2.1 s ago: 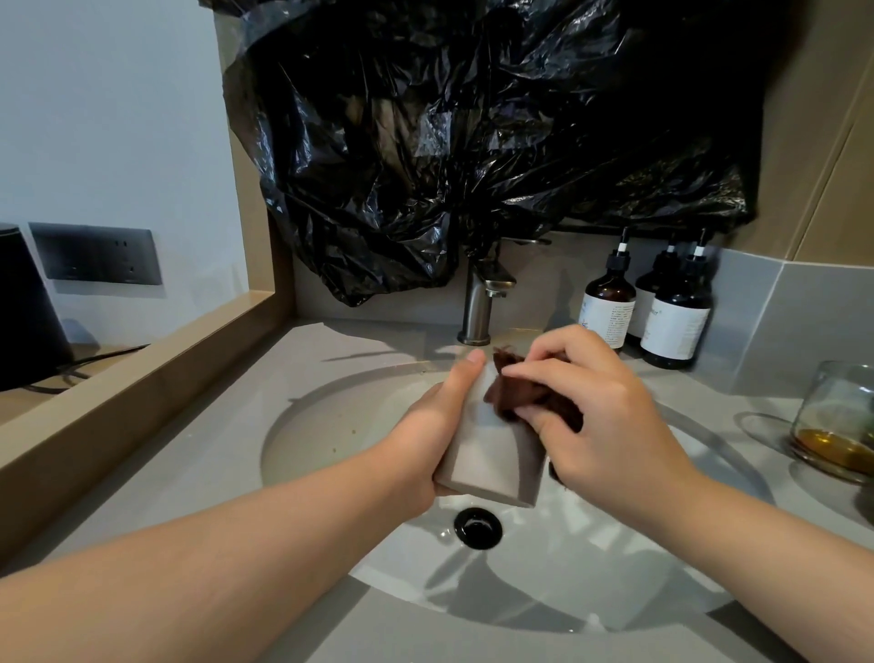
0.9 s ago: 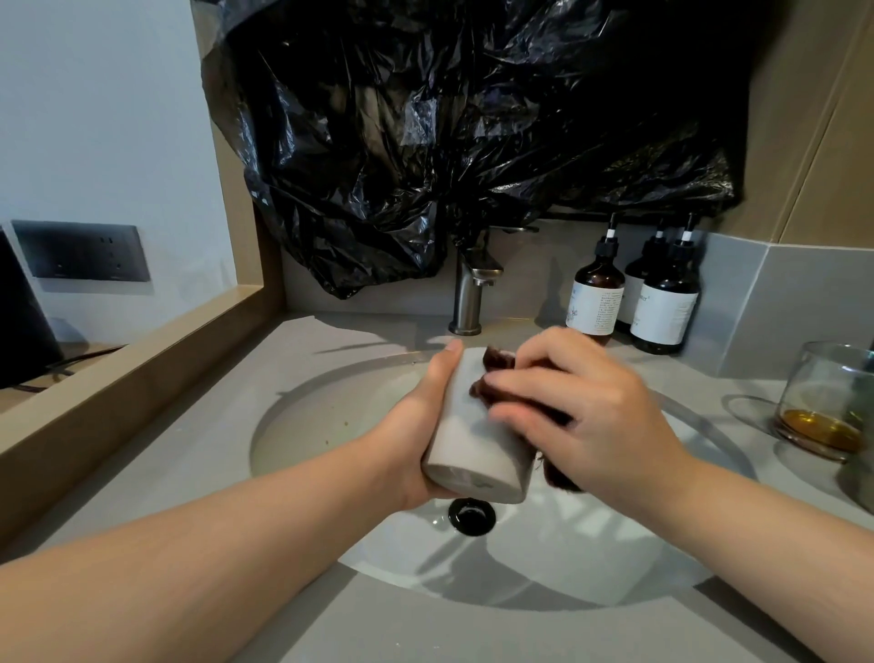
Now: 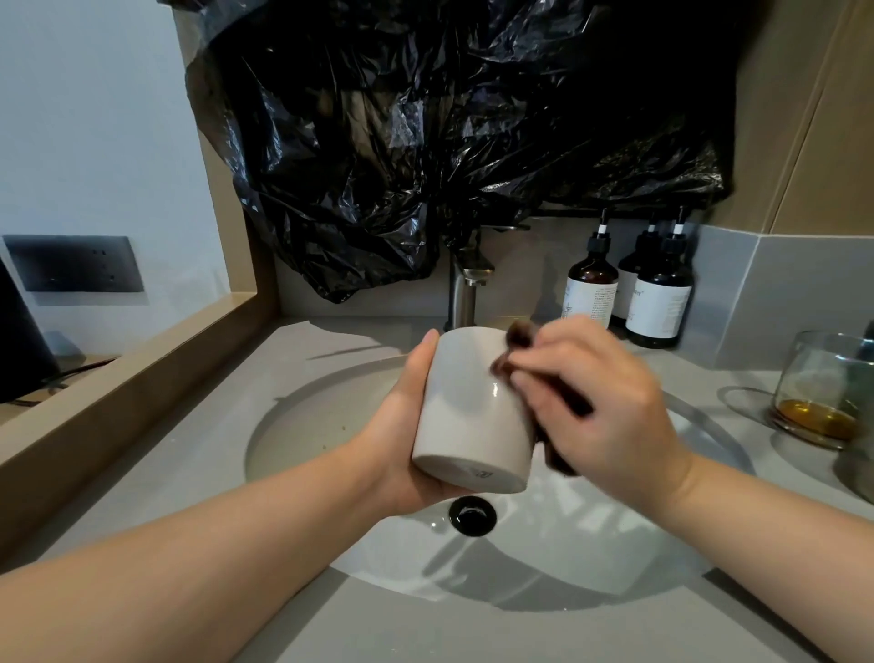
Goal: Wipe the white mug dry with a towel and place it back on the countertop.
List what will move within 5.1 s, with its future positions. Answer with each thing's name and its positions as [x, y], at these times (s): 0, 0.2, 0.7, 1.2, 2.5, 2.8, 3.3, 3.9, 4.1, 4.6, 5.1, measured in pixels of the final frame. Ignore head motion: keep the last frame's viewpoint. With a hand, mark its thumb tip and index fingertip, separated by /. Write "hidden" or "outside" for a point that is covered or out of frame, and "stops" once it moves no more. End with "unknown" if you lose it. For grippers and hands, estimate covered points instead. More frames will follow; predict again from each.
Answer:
white ceramic mug: [475, 409] [485, 407] [487, 429] [501, 427] [480, 402] [476, 391] [492, 418] [499, 422] [497, 419] [474, 398] [476, 391]
dark brown towel: [549, 396] [596, 427] [621, 455] [617, 449] [535, 402] [557, 392] [630, 450] [606, 433] [606, 367] [495, 439] [542, 392]
left hand: [443, 332]/[501, 400] [446, 329]/[500, 385] [458, 344]/[500, 417] [515, 388]/[510, 394] [474, 349]/[500, 383] [457, 339]/[501, 382] [474, 356]/[519, 406] [504, 380]/[501, 383] [494, 373]/[494, 389] [468, 350]/[498, 382] [466, 344]/[484, 374]
right hand: [516, 362]/[511, 357] [544, 341]/[530, 346] [516, 425]/[532, 422] [516, 388]/[529, 390] [512, 364]/[499, 361] [531, 350]/[523, 352] [525, 400]/[525, 399] [524, 342]/[530, 372] [586, 288]/[573, 294] [477, 410]/[475, 411] [527, 338]/[527, 343]

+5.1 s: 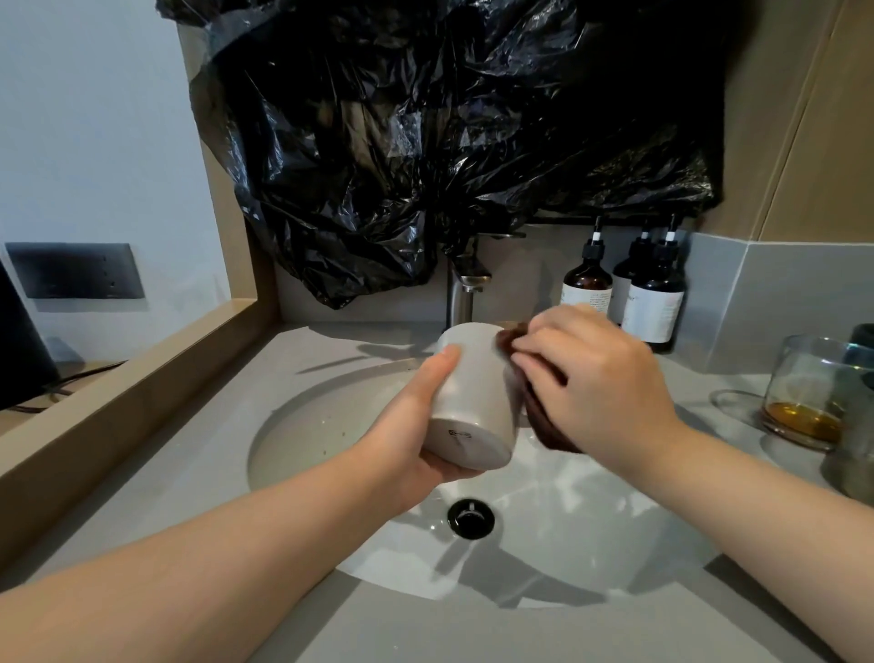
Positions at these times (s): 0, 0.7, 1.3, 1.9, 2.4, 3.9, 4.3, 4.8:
white ceramic mug: [474, 395] [490, 398] [464, 405] [451, 406] [460, 409] [461, 412] [469, 417] [444, 405]
dark brown towel: [538, 396] [602, 446] [618, 446] [453, 420] [485, 365] [559, 431] [575, 435] [541, 467]
left hand: [464, 349]/[482, 379] [474, 349]/[484, 381] [460, 346]/[450, 355] [453, 341]/[455, 372] [470, 340]/[448, 353] [457, 349]/[443, 360] [467, 355]/[453, 359] [413, 337]/[450, 372]
right hand: [523, 343]/[522, 349] [527, 367]/[537, 399] [525, 364]/[529, 388] [463, 426]/[469, 435] [508, 372]/[502, 373] [512, 363]/[502, 367] [520, 364]/[509, 365] [484, 419]/[483, 411]

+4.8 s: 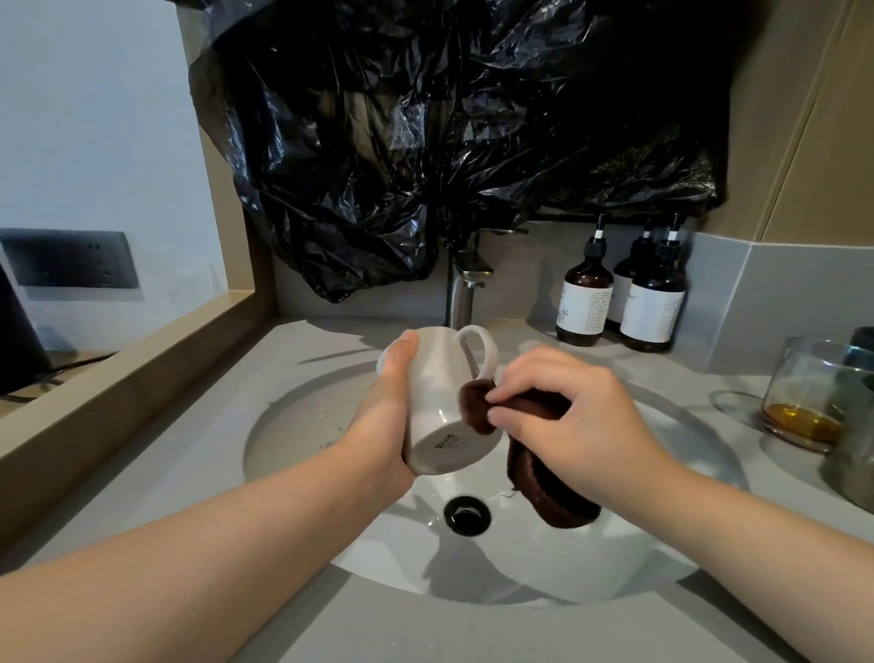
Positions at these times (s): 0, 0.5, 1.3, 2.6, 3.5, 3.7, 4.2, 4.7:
white ceramic mug: [444, 401] [457, 387] [465, 400] [472, 403] [548, 444] [550, 455] [537, 474] [510, 454]
dark brown towel: [542, 465] [567, 463] [573, 445] [608, 450] [624, 465] [625, 470] [614, 474] [599, 432]
left hand: [414, 331]/[450, 368] [427, 321]/[458, 346] [456, 331]/[447, 340] [461, 334]/[486, 364] [492, 459]/[520, 458] [485, 459]/[495, 476] [465, 501]/[482, 502] [480, 421]/[468, 443]
right hand: [485, 416]/[484, 407] [522, 391]/[522, 398] [534, 376]/[520, 375] [531, 381]/[508, 345] [532, 402]/[544, 404] [526, 413]/[535, 412] [510, 422]/[515, 418] [553, 337]/[570, 338]

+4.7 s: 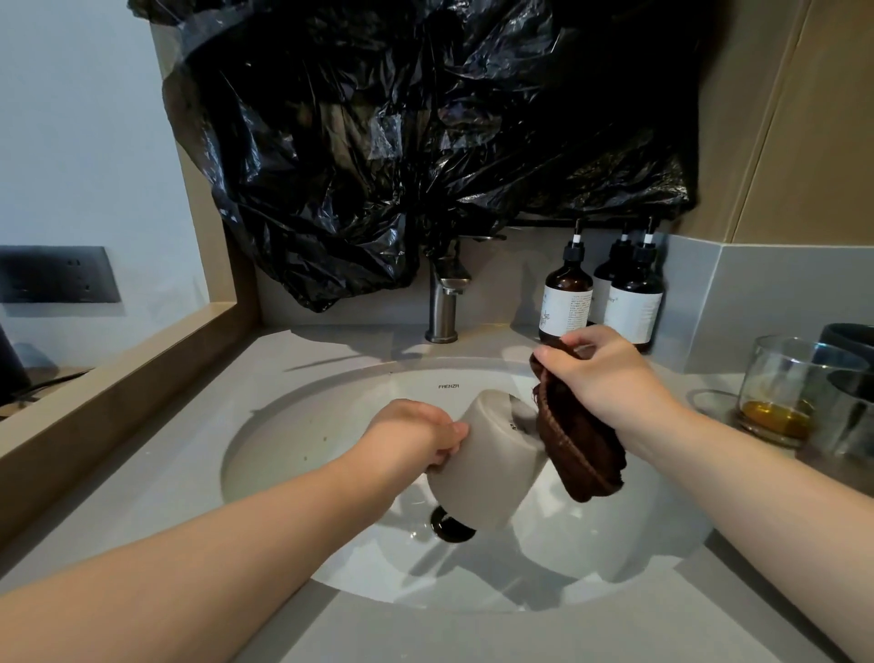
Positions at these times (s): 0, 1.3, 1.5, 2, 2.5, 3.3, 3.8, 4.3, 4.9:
white ceramic mug: [490, 459] [488, 437] [488, 444] [484, 454] [485, 454] [470, 435] [468, 388] [486, 394] [511, 445]
dark brown towel: [578, 435] [570, 435] [551, 419] [565, 447] [565, 446] [541, 446] [566, 451] [589, 478] [648, 496]
left hand: [461, 427]/[447, 450] [458, 409]/[448, 434] [459, 410]/[451, 436] [462, 413]/[454, 440] [463, 413]/[454, 438] [439, 388]/[432, 416] [414, 377]/[412, 390] [437, 398]/[440, 415] [492, 482]/[499, 366]
right hand: [530, 342]/[548, 342] [514, 385]/[507, 381] [493, 386]/[482, 363] [492, 403]/[488, 387] [496, 403]/[495, 384] [500, 377]/[497, 375] [525, 378]/[522, 369] [538, 394]/[541, 412] [545, 427]/[576, 435]

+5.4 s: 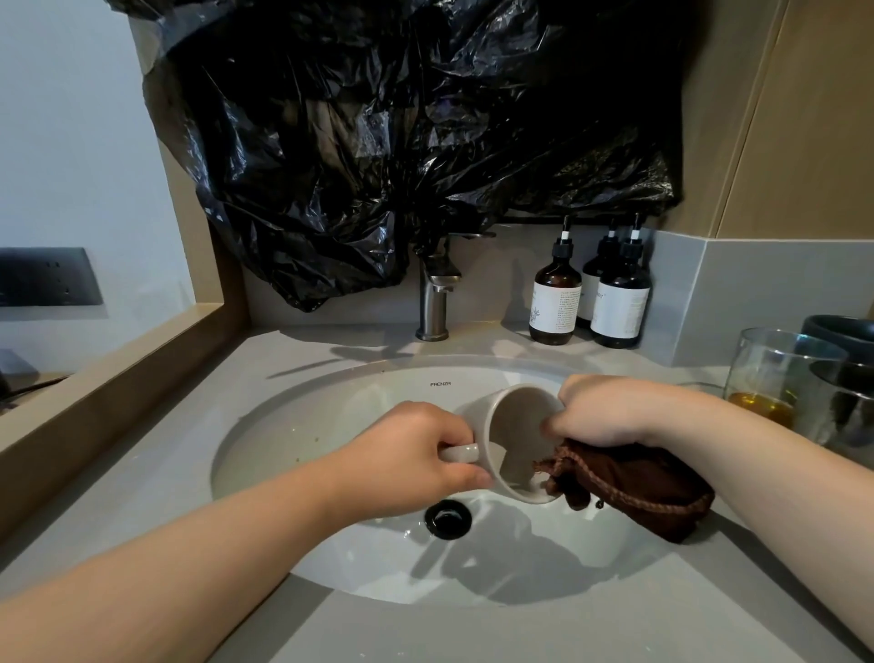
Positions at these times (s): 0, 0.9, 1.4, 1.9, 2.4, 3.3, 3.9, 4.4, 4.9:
white ceramic mug: [511, 443] [482, 433] [483, 436] [495, 444] [487, 439] [484, 414] [459, 409] [472, 455] [471, 446]
dark brown towel: [635, 487] [539, 447] [539, 468] [563, 473] [554, 451] [522, 418] [552, 335] [492, 440] [496, 446]
left hand: [489, 476]/[443, 477] [453, 415]/[449, 457] [465, 421]/[458, 463] [468, 423]/[463, 466] [468, 421]/[460, 463] [460, 411]/[451, 450] [416, 390]/[420, 433] [438, 422]/[430, 458] [441, 421]/[434, 459]
right hand: [543, 422]/[570, 429] [486, 449]/[463, 408] [478, 434]/[479, 418] [520, 464]/[476, 451] [521, 437]/[489, 437] [512, 391]/[484, 384] [558, 315]/[546, 294] [527, 442]/[497, 459] [556, 452]/[522, 467]

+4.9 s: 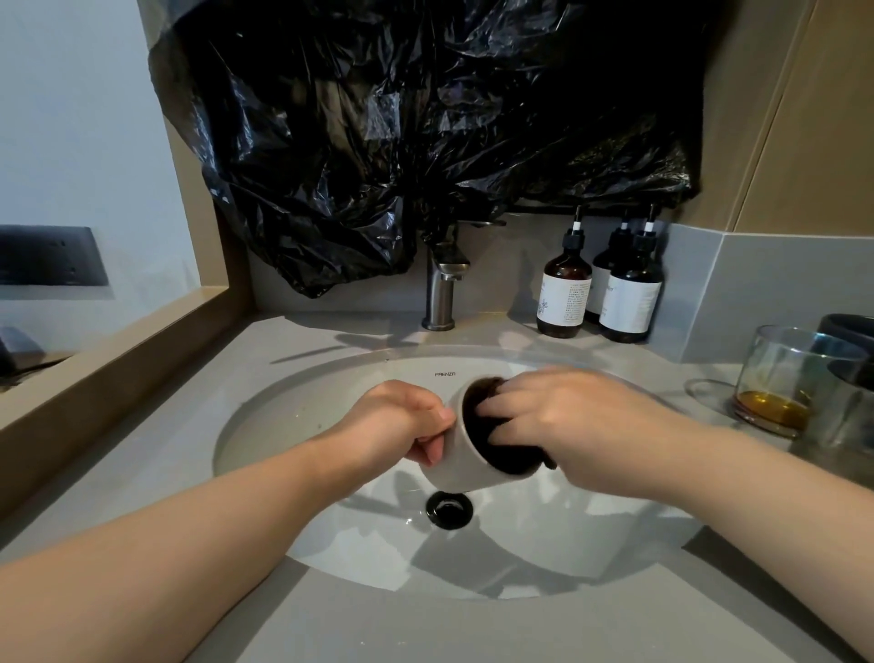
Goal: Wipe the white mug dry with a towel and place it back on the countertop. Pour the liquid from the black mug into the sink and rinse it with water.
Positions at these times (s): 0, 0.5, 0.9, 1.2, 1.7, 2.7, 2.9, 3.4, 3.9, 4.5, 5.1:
white ceramic mug: [477, 437] [480, 418] [497, 443] [482, 421] [479, 424] outside outside outside outside outside outside
dark brown towel: [501, 437] [540, 444] [544, 480] [508, 479] [499, 417] outside outside outside outside outside outside
black mug: [845, 346] [845, 346] [845, 346] [845, 346] [845, 346] [845, 346] [845, 346] [845, 346] [845, 346] [854, 375] [865, 376]
left hand: [447, 411]/[438, 449] [450, 403]/[441, 443] [475, 424]/[448, 451] [459, 407]/[439, 439] [451, 398]/[447, 440] outside outside outside outside outside [850, 376]/outside
right hand: [563, 446]/[528, 460] [550, 423]/[500, 420] [536, 463]/[497, 481] [509, 459]/[471, 461] [546, 432]/[514, 431] outside outside outside outside outside outside

